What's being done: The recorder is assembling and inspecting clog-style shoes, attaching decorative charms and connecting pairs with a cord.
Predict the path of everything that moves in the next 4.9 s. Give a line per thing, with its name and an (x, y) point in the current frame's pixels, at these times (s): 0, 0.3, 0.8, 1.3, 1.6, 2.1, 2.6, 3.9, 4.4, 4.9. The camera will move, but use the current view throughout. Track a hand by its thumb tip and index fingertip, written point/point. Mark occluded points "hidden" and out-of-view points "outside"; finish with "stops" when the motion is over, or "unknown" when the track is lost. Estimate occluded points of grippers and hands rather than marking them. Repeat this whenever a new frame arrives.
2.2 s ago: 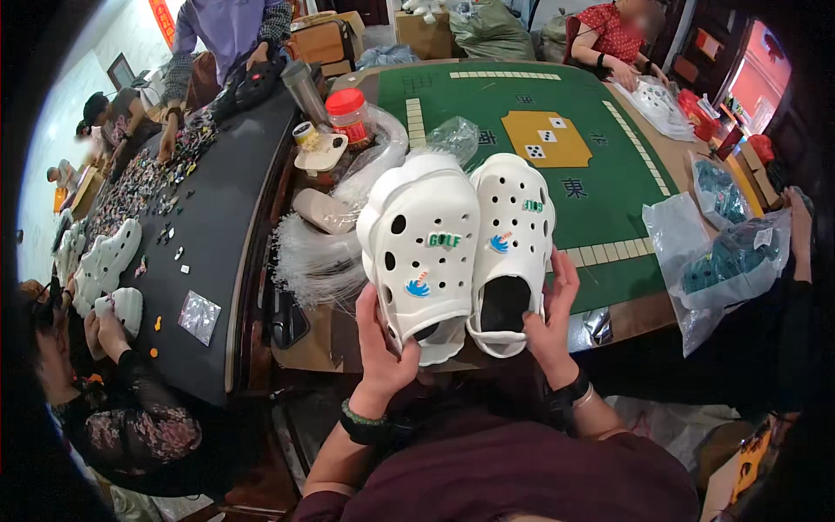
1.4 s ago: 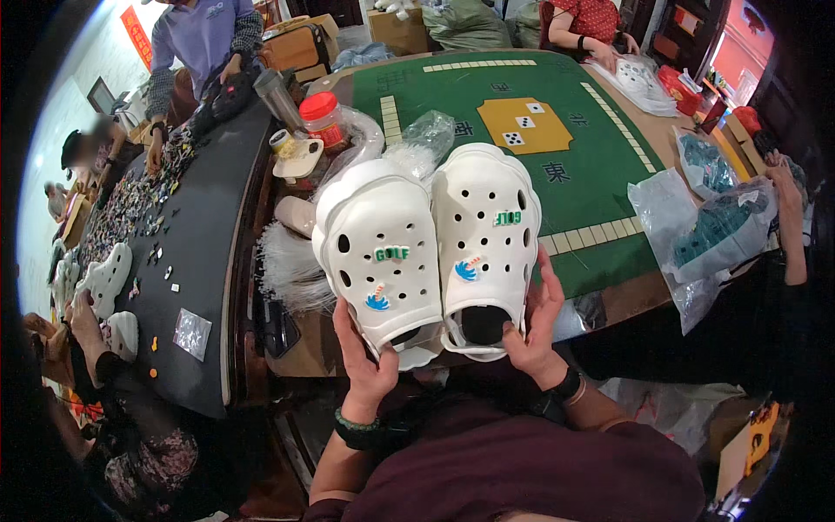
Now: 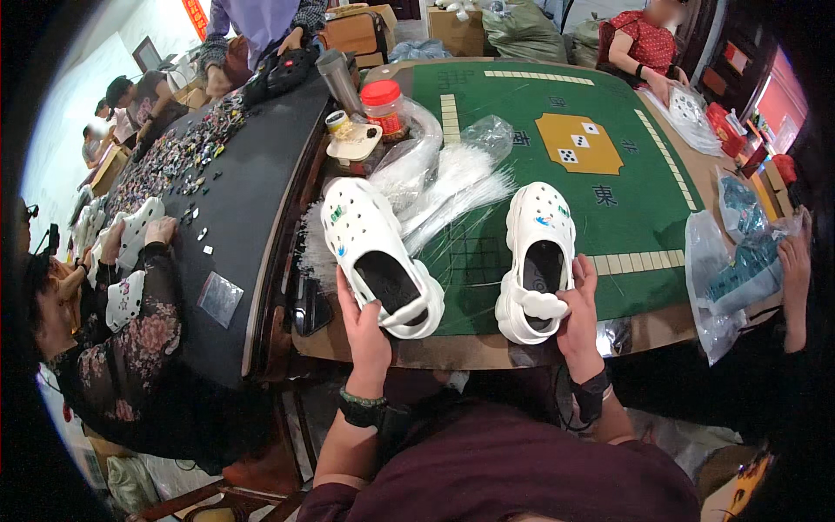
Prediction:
white clog with GOLF and blue charms: (376, 258) (380, 269) (437, 284) (438, 304) (441, 289) (445, 289) stops
white clog with GOLF and blue charms: (538, 261) (539, 261) (526, 283) (520, 299) (532, 283) (517, 285) (522, 280) stops
left hand: (377, 303)/(344, 263) (371, 307)/(363, 281) (406, 325)/(425, 306) (415, 331)/(431, 308) (413, 327)/(412, 295) (426, 313)/(407, 277) (423, 273)/(406, 239) (435, 251)/(426, 218) (434, 254)/(431, 231) (451, 281)/(450, 252)
right hand: (562, 294)/(578, 255) (568, 296)/(583, 255) (551, 325)/(530, 304) (543, 329)/(517, 313) (573, 304)/(551, 271) (547, 303)/(548, 267) (546, 265)/(545, 234) unknown

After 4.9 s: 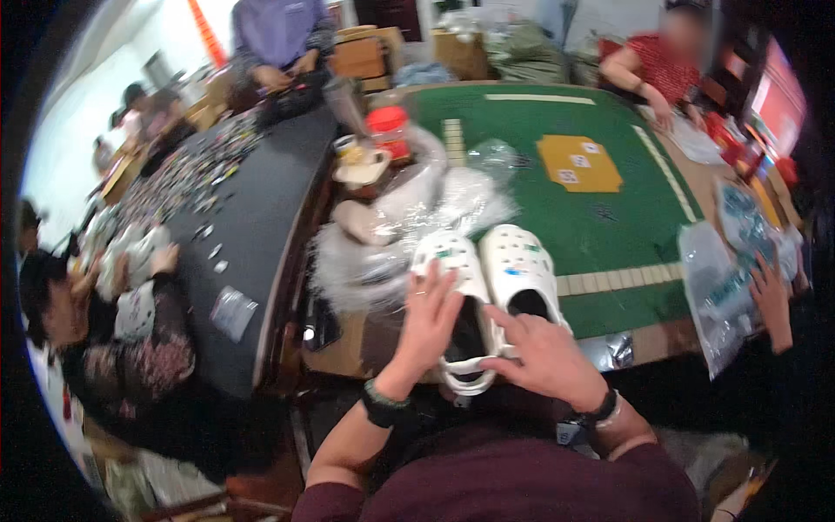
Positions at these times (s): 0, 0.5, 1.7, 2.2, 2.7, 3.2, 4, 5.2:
white clog with GOLF and blue charms: (457, 307) (457, 307) (545, 282) (547, 277) (570, 249) (486, 303) (451, 324) (456, 320)
white clog with GOLF and blue charms: (522, 284) (522, 284) (609, 282) (607, 269) (631, 238) (557, 282) (515, 310) (533, 312)
left hand: (455, 302)/(454, 275) (412, 271)/(454, 216) (418, 348)/(419, 325) (416, 351)/(421, 332) (422, 345)/(425, 325) (418, 349)/(414, 327) (420, 336)/(414, 318) (430, 341)/(432, 305)
right hand: (486, 365)/(492, 310) (484, 379)/(485, 326) (586, 320)/(578, 294) (590, 303)/(586, 291) (615, 279)/(610, 264) (530, 347)/(530, 334) (516, 360)/(508, 322) (571, 309)/(569, 285)

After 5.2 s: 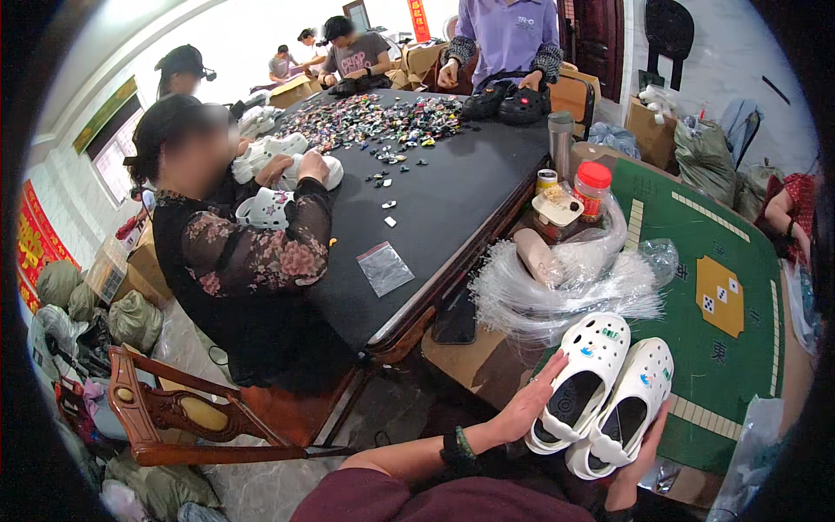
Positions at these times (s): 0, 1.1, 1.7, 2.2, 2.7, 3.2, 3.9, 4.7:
left hand: (551, 388)/(565, 358) (588, 381)/(592, 338) (583, 380)/(594, 338) (580, 378)/(594, 337) (579, 380)/(592, 336) (571, 382)/(580, 342) unknown
right hand: (657, 420)/(665, 399) (663, 393)/(670, 373) (661, 400)/(671, 377) (663, 399)/(671, 378) (658, 418)/(663, 393) (640, 425)/(658, 392) (651, 402)/(658, 373) (647, 424)/(661, 390)

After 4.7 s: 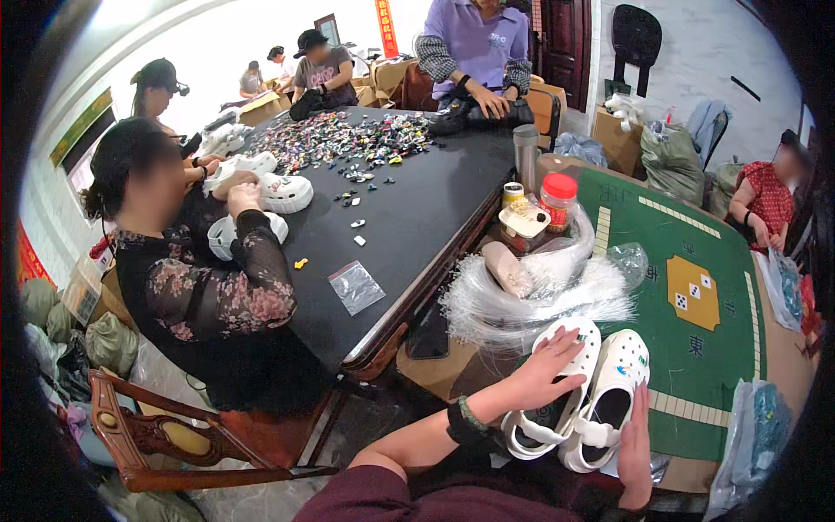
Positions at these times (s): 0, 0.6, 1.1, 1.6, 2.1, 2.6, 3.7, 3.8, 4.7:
white clog with GOLF and blue charms: (553, 388) (554, 387) (552, 386) (552, 386) (552, 386) (563, 391) (761, 311) stops
white clog with GOLF and blue charms: (607, 399) (607, 400) (608, 394) (608, 394) (608, 394) (630, 397) (774, 344) stops
white clog with baseball and green charms: (283, 193) (283, 193) (283, 193) (283, 193) (283, 193) (283, 193) (283, 193) (283, 193) (419, 194)
white clog with pink bow and star charms: (241, 234) (241, 234) (241, 234) (241, 234) (241, 234) (241, 234) (241, 234) (241, 234) (382, 227)
left hand: (579, 378)/(581, 343) (540, 379)/(549, 350) (534, 379)/(541, 351) (526, 401)/(532, 367) (526, 401)/(531, 367) (522, 384)/(534, 370) (399, 291)/(397, 267) (397, 280)/(394, 255) (390, 182)/(396, 164)
right hand: (628, 422)/(640, 388) (638, 380)/(645, 354) (639, 396)/(648, 369) (627, 422)/(643, 390) (563, 452)/(589, 396) (579, 446)/(586, 436) (734, 368)/(745, 352) (736, 367)/(748, 350) (658, 429)/(663, 410)

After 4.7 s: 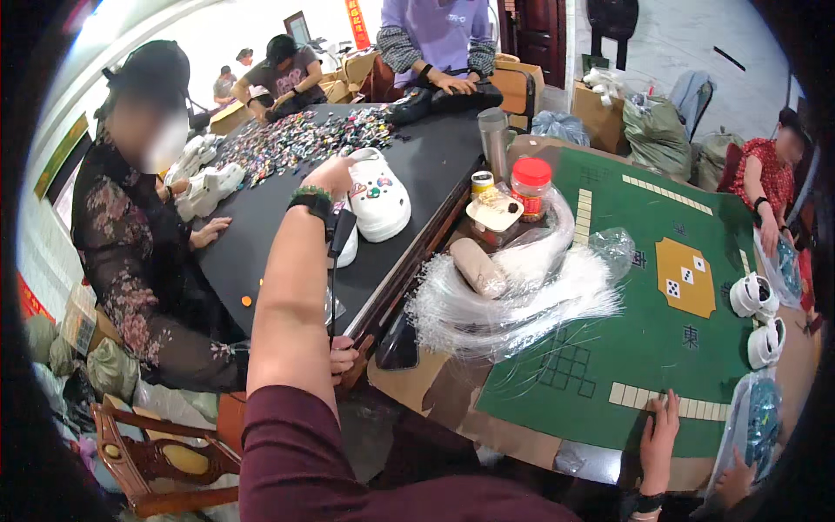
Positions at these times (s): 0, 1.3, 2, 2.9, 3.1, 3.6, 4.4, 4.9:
white clog with baseball and green charms: (378, 196) (557, 365) (556, 353) (540, 379) (540, 378) (542, 374) (533, 385) (534, 387)
white clog with pink bow and star charms: (342, 235) (599, 425) (594, 419) (594, 405) (591, 406) (594, 405) (605, 416) (608, 418)
left hand: (348, 185)/(354, 165) (586, 400)/(587, 376) (519, 406)/(529, 386) (550, 466)/(576, 446) (548, 464)/(573, 439) (569, 447)/(597, 409) (547, 469)/(570, 450) (545, 471)/(570, 454)
right hand: (652, 425)/(656, 407) (646, 417)/(657, 398) (615, 447)/(652, 420) (598, 413)/(635, 372) (596, 423)/(638, 383) (607, 435)/(627, 393) (603, 466)/(619, 446) (599, 469)/(615, 453)

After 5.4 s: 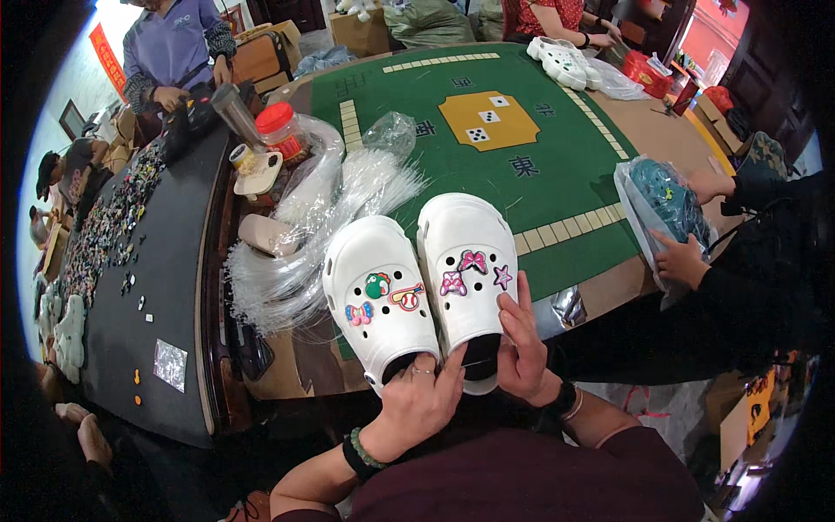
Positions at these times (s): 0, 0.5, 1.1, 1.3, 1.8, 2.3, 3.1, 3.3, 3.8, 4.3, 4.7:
white clog with baseball and green charms: (380, 303) (385, 297) (385, 286) (387, 287) (385, 307) stops
white clog with pink bow and star charms: (470, 287) (465, 282) (452, 278) (457, 281) (452, 285) stops
thin clear plastic tie cord: hidden hidden hidden hidden hidden hidden hidden (302, 330) (278, 338) (150, 384) (384, 392)
left hand: (455, 372)/(461, 341) (456, 362)/(459, 323) (457, 328)/(454, 295) (456, 332)/(451, 288) (328, 335)/(318, 326) (325, 348)/(324, 347) (280, 338)/(277, 339) (287, 337)/(285, 336) (262, 339)/(259, 332) (157, 403)/(139, 405) (401, 435)/(412, 439)
right hand: (507, 338)/(498, 315) (507, 328)/(496, 294) (500, 302)/(482, 252) (503, 302)/(485, 253) (504, 301)/(485, 249) (503, 299)/(484, 250) (495, 292)/(481, 250) (502, 283)/(483, 254) (500, 297)/(477, 283) (487, 332)/(460, 314) (429, 433)/(401, 393)

